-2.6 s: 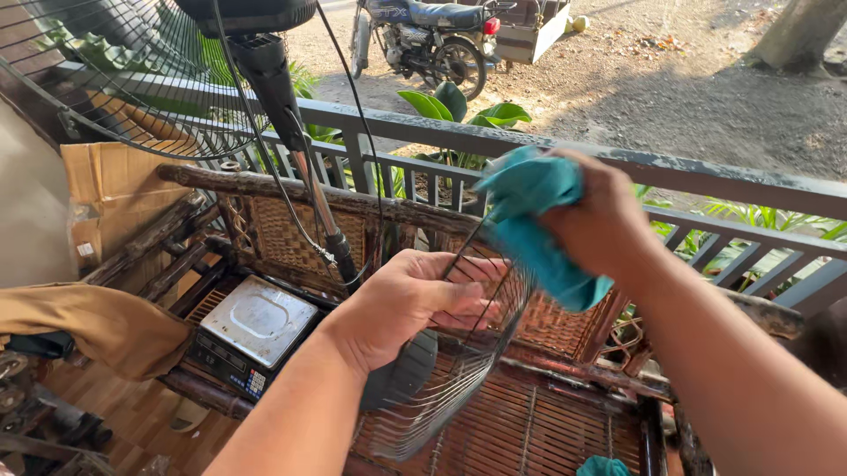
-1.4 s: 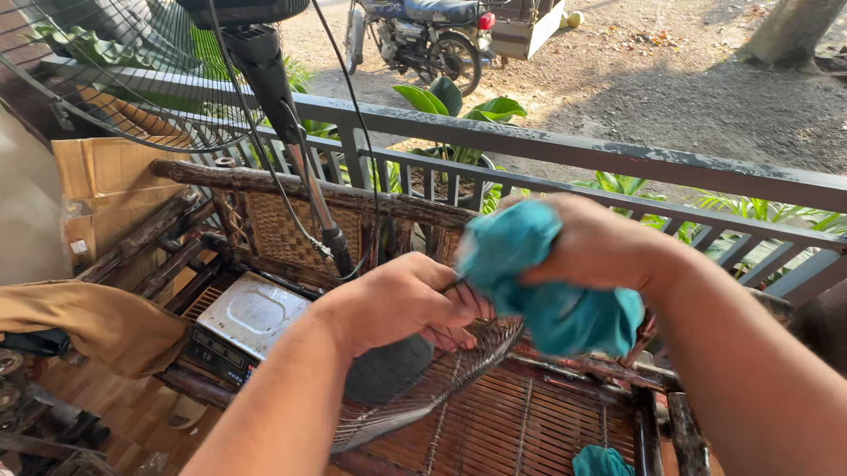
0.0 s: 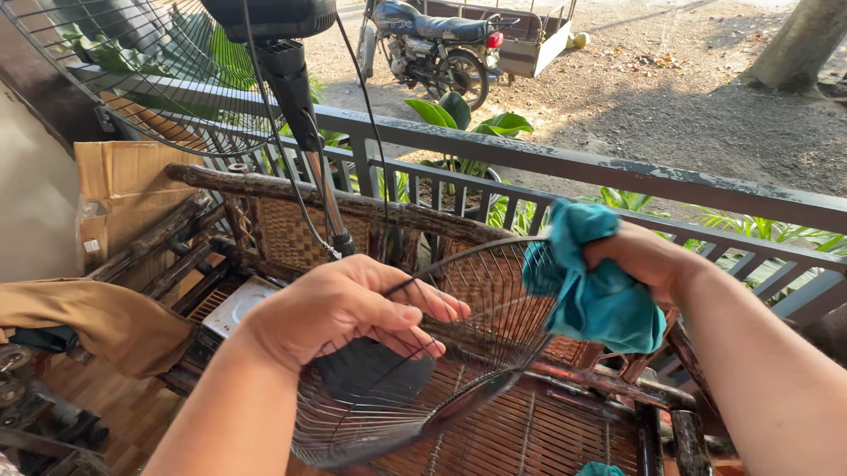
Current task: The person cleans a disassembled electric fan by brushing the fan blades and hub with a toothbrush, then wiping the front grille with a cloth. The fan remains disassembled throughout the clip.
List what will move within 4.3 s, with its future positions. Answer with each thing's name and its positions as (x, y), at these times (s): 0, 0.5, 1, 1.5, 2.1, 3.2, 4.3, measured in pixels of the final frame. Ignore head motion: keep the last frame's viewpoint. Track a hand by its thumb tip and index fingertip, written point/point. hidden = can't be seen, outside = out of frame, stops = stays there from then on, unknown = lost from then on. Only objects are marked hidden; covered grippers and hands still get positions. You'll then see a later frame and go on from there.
black wire front fan grille: (430, 354) (460, 370) (480, 372) (474, 364) (487, 297) (465, 282) (466, 255)
teal wiping cloth: (592, 280) (565, 268) (547, 239) (521, 245) (512, 249) (521, 263) (511, 231)
left hand: (406, 315)/(438, 316) (470, 352)/(486, 331) (483, 355)/(510, 325) (483, 325)/(503, 301) (467, 287)/(477, 246) (409, 233)/(466, 231) (436, 217)/(484, 219)
right hand: (577, 266)/(558, 251) (547, 252)/(539, 242) (529, 214)/(530, 200) (495, 228)/(496, 191) (505, 223)/(522, 199) (495, 227)/(492, 217) (511, 191)/(518, 162)

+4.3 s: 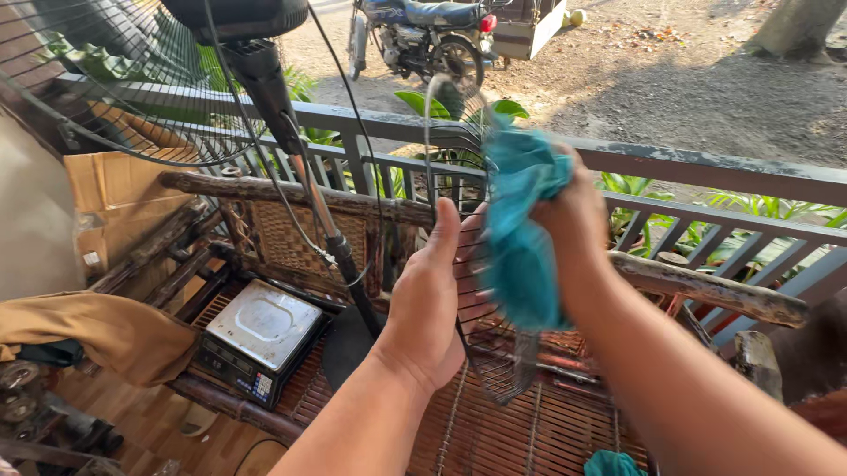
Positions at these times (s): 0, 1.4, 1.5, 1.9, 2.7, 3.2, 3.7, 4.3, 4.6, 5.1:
black wire front fan grille: (479, 251) (486, 322) (480, 369) (498, 283) (513, 347) (506, 330) (510, 288) (457, 334) (498, 407) (499, 310)
teal wiping cloth: (524, 225) (512, 290) (486, 282) (542, 250) (525, 285) (518, 286) (493, 256) (507, 312) (472, 287) (548, 282)
left hand: (448, 213)/(497, 213) (507, 321)/(522, 301) (506, 310)/(518, 295) (513, 346)/(526, 252) (482, 347)/(500, 301) (469, 317)/(491, 270) (467, 301)/(493, 235) (417, 251)/(438, 251) (442, 259)/(483, 261) (422, 229)/(457, 217)
right hand: (524, 183)/(531, 153) (494, 245)/(495, 231) (488, 254)/(492, 235) (539, 206)/(531, 195) (513, 262)/(506, 232) (508, 267)/(510, 224) (495, 244)/(507, 190) (488, 288)/(493, 256) (465, 271)/(474, 236) (521, 259)/(526, 229)

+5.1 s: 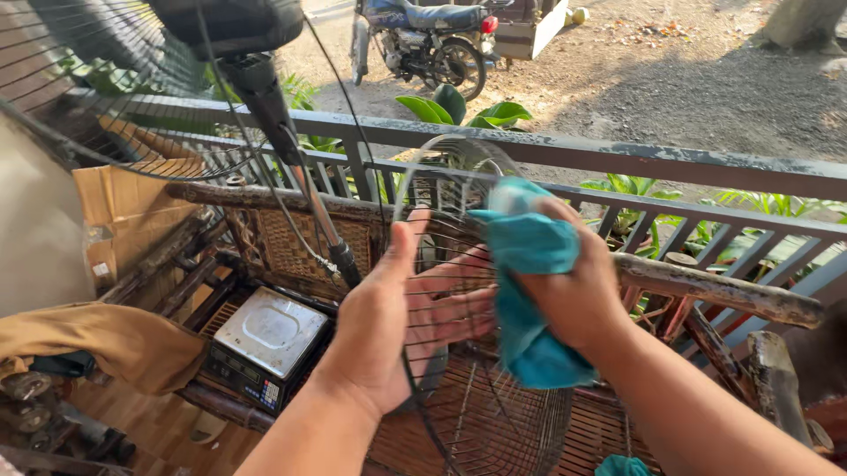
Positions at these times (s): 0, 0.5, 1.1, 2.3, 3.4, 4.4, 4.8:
black wire front fan grille: (483, 311) (501, 319) (504, 335) (501, 313) (500, 315) (440, 313) (479, 375)
teal wiping cloth: (532, 280) (557, 266) (542, 296) (560, 311) (572, 296) (523, 299) (476, 255)
left hand: (402, 233)/(440, 219) (457, 286)/(467, 226) (475, 286)/(478, 241) (493, 323)/(494, 256) (459, 360)/(487, 257) (418, 232)/(458, 235) (429, 244)/(464, 235)
right hand: (505, 258)/(508, 228) (523, 238)/(527, 203) (512, 275)/(508, 240) (537, 277)/(533, 254) (545, 247)/(546, 220) (507, 265)/(498, 247) (461, 238)/(467, 197)

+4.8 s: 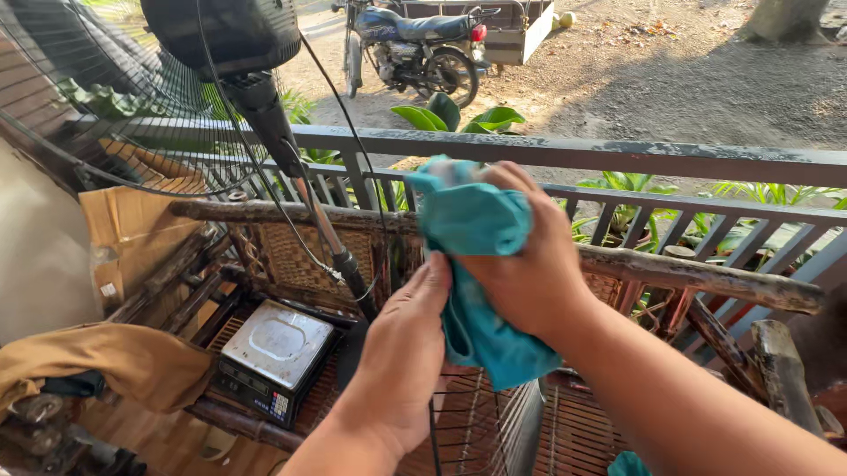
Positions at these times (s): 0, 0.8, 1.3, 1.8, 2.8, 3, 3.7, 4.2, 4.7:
black wire front fan grille: (483, 383) (477, 325) (496, 360) (451, 334) (448, 314) (465, 334) (437, 376) (450, 359) (475, 347)
teal wiping cloth: (479, 264) (530, 272) (507, 247) (507, 317) (536, 330) (505, 272) (456, 284) (475, 279) (582, 219)
left hand: (433, 254)/(468, 244) (420, 263)/(454, 246) (460, 280)/(488, 266) (448, 238)/(475, 253) (449, 321)/(437, 227) (473, 328)/(473, 257) (470, 340)/(473, 300) (469, 352)/(485, 306) (433, 368)/(473, 288)
right hand: (464, 248)/(470, 208) (505, 250)/(511, 226) (493, 229)/(500, 194) (485, 287)/(483, 257) (511, 286)/(518, 261) (480, 252)/(488, 215) (461, 307)/(434, 261) (473, 278)/(458, 233) (576, 183)/(562, 184)

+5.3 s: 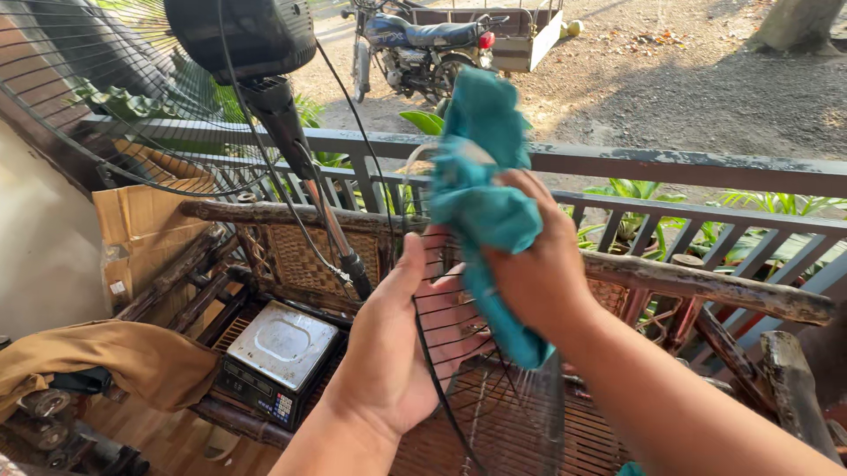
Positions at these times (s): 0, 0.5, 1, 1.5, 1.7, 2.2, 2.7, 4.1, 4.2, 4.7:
black wire front fan grille: (487, 337) (438, 285) (445, 301) (450, 355) (427, 364) (451, 296) (458, 282) (432, 343) (444, 356) (461, 285)
teal wiping cloth: (484, 212) (445, 279) (459, 281) (485, 293) (453, 325) (522, 271) (530, 272) (468, 320) (472, 298) (537, 278)
left hand: (407, 239)/(455, 227) (402, 240)/(450, 222) (416, 245)/(453, 229) (424, 240)/(455, 269) (385, 246)/(417, 266) (370, 241)/(425, 236) (405, 248)/(453, 241) (413, 231)/(442, 260) (423, 234)/(452, 261) (410, 204)/(464, 207)
right hand: (486, 231)/(493, 196) (447, 266)/(461, 211) (458, 258)/(475, 225) (468, 265)/(459, 262) (424, 298)/(414, 277) (496, 229)/(496, 222) (507, 225)/(514, 202) (456, 278)/(457, 244) (451, 261)/(454, 232) (523, 246)/(532, 209)

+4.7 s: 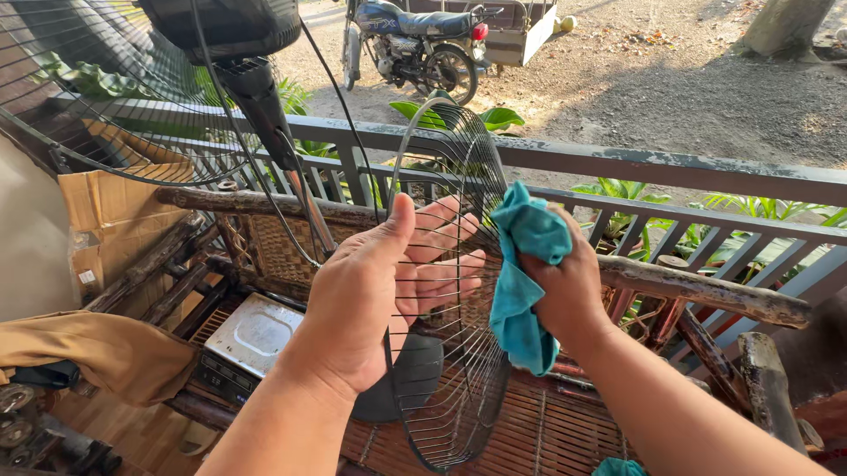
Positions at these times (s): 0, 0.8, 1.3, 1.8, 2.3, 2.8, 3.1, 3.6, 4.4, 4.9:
black wire front fan grille: (450, 284) (467, 344) (475, 338) (445, 359) (458, 273) (442, 338) (425, 353) (431, 352) (452, 349) (448, 309)
teal wiping cloth: (525, 275) (476, 239) (515, 270) (463, 263) (505, 216) (474, 254) (497, 253) (496, 274) (530, 249) (506, 281)
left hand: (397, 201)/(452, 204) (477, 289)/(475, 231) (458, 255)/(460, 219) (413, 218)/(456, 218) (468, 237)/(462, 171) (463, 290)/(467, 245) (465, 315)/(474, 280) (446, 349)/(466, 298) (448, 300)/(478, 281) (401, 233)/(427, 204)
right hand: (511, 242)/(520, 205) (480, 219)/(494, 196) (488, 244)/(492, 220) (455, 239)/(469, 207) (498, 195)/(512, 177) (467, 259)/(462, 235) (470, 242)/(465, 202) (483, 254)/(477, 213) (504, 214)/(513, 194) (480, 226)/(489, 210)

